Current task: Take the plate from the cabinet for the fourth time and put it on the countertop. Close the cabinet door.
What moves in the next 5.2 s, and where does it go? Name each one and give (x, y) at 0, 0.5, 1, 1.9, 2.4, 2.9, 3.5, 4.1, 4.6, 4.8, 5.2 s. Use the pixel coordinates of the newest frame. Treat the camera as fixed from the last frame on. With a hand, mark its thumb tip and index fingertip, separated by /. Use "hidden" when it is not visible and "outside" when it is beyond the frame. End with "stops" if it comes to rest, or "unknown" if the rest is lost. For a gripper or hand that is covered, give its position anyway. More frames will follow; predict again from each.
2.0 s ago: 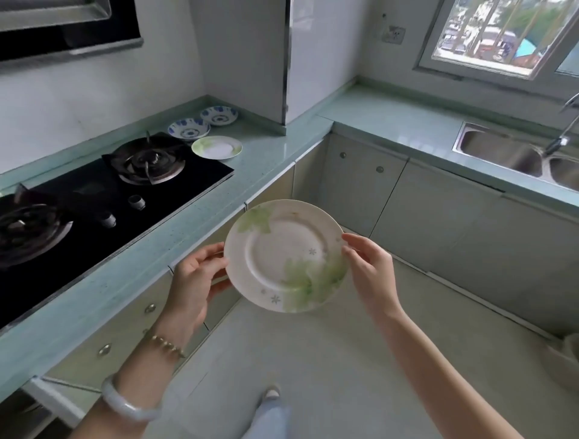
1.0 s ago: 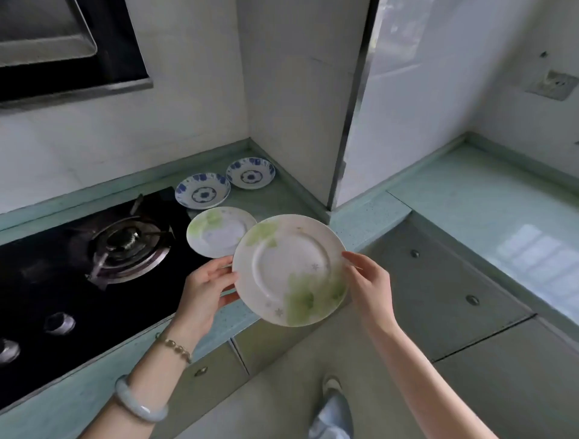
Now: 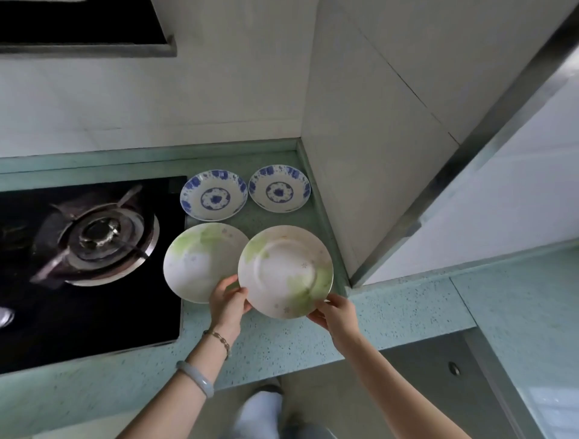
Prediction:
white plate with green leaf pattern: (285, 272) (286, 257) (289, 257) (289, 256) (289, 256) (289, 256) (287, 253) (284, 257) stops
white plate with green leaf pattern: (206, 262) (206, 262) (206, 262) (208, 262) (196, 269) (199, 263) stops
left hand: (245, 290)/(241, 276) (253, 274)/(250, 263) (253, 272)/(250, 264) (209, 297)/(212, 293) (196, 305)/(201, 303) (197, 298)/(203, 298) (201, 298)/(204, 295) (210, 295)/(207, 303) (232, 310)/(179, 255) (200, 347)/(123, 283) unknown
right hand: (313, 304)/(311, 300) (313, 292)/(310, 284) (312, 289)/(311, 281) (312, 289)/(312, 280) (312, 291)/(311, 280) (309, 291)/(310, 281) (309, 285)/(307, 279) (276, 264)/(290, 235) (292, 284)/(318, 215) (258, 320)/(280, 236) outside

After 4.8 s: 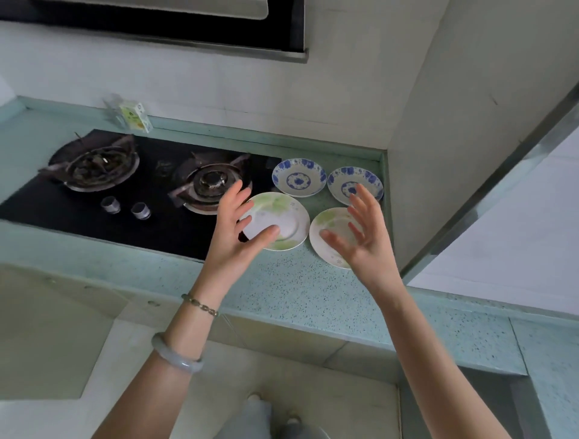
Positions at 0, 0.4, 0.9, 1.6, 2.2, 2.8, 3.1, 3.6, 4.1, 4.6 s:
left hand: (280, 230)/(246, 181) (69, 290)/outside outside unknown
right hand: (319, 233)/(352, 184) (123, 268)/(140, 200) outside outside outside outside outside outside outside outside

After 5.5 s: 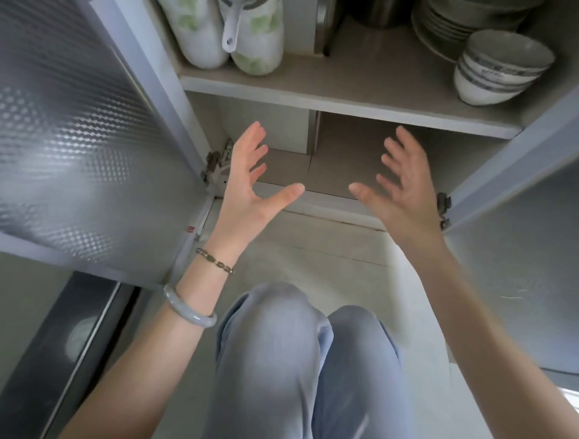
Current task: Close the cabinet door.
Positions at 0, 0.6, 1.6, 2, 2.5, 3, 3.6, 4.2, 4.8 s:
pale green cabinet door with silver frame: (90, 154) (90, 154) (88, 162) (146, 171) (210, 124) (227, 89) (224, 75) (230, 58) (230, 58)
left hand: (304, 187)/(261, 126) (57, 152)/outside outside (56, 183)/outside (308, 84)/outside (360, 41)/outside (371, 18)/outside (505, 59)/outside unknown
right hand: (349, 185)/(396, 129) outside unknown

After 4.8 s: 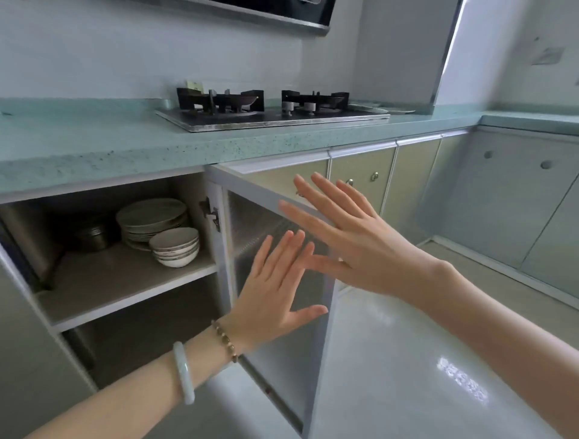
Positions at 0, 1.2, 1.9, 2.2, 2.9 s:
pale green cabinet door with silver frame: (276, 299) (222, 318) (131, 293) (129, 282) (134, 271)
left hand: (328, 300)/(308, 235) (218, 352)/(232, 323) (51, 333)/(4, 286) (51, 308)/outside (49, 285)/(8, 247)
right hand: (297, 254)/(284, 200) (237, 311)/(215, 251) (23, 296)/outside (25, 281)/outside (45, 251)/(7, 213)

